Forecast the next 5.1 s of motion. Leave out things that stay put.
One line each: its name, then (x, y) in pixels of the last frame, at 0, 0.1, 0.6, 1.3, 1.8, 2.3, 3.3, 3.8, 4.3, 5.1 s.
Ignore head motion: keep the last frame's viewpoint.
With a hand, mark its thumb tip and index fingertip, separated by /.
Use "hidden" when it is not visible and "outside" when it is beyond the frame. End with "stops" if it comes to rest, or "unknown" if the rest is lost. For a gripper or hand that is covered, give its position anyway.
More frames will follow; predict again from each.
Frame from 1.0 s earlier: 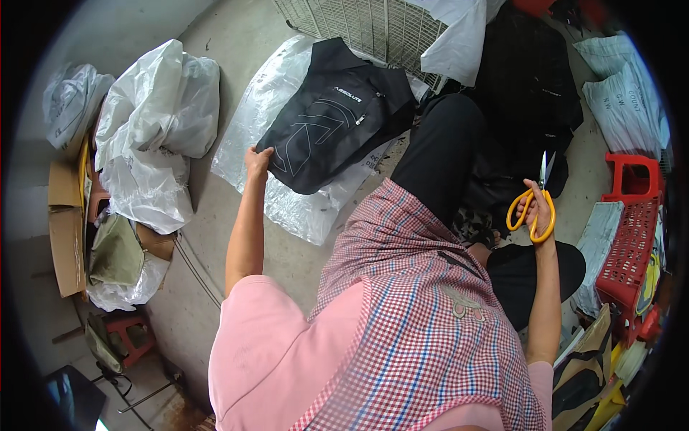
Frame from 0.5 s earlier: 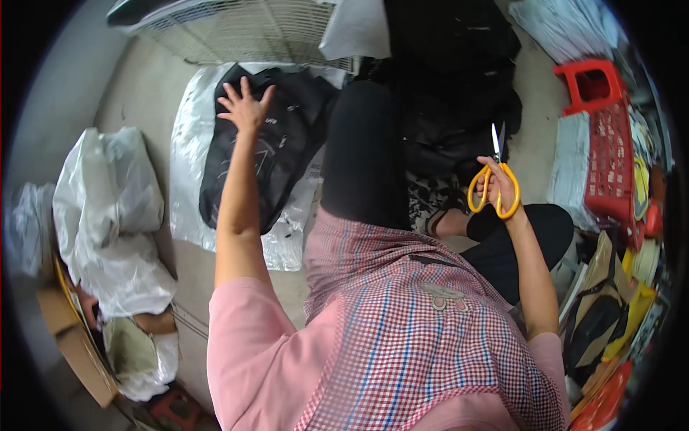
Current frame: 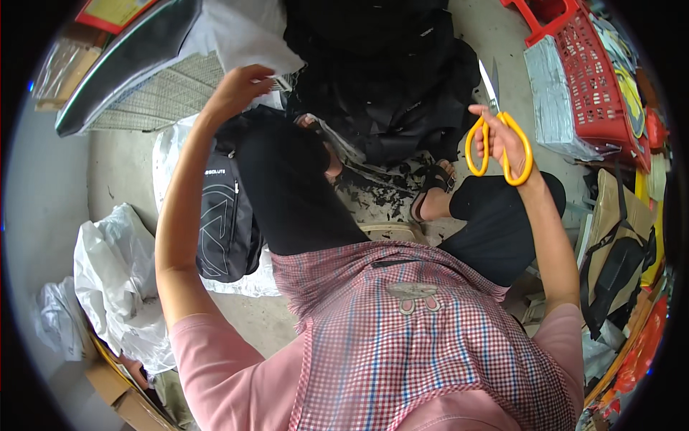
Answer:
yellow-handled scissors: (496, 123) (505, 117) (534, 125) (543, 126) (577, 140) (473, 194) (432, 195) (443, 201) (434, 221) (434, 230)
black backpack panel with white line pattern: (388, 102) (388, 102) (388, 95) (443, 54) (435, 171) outside (314, 226) (316, 219) (308, 217) (308, 211)
left hand: (270, 86)/(271, 79) (326, 76)/(329, 72) (412, 104)/(405, 103) outside unknown
right hand: (485, 114)/(468, 114) (496, 106)/(478, 105) (536, 113)/(513, 104) (532, 112)/(522, 97) (545, 136)/(563, 97) (440, 215)/(432, 179) (400, 210)/(398, 177) (415, 217)/(414, 175) (420, 243)/(422, 207) (425, 236)/(423, 218)

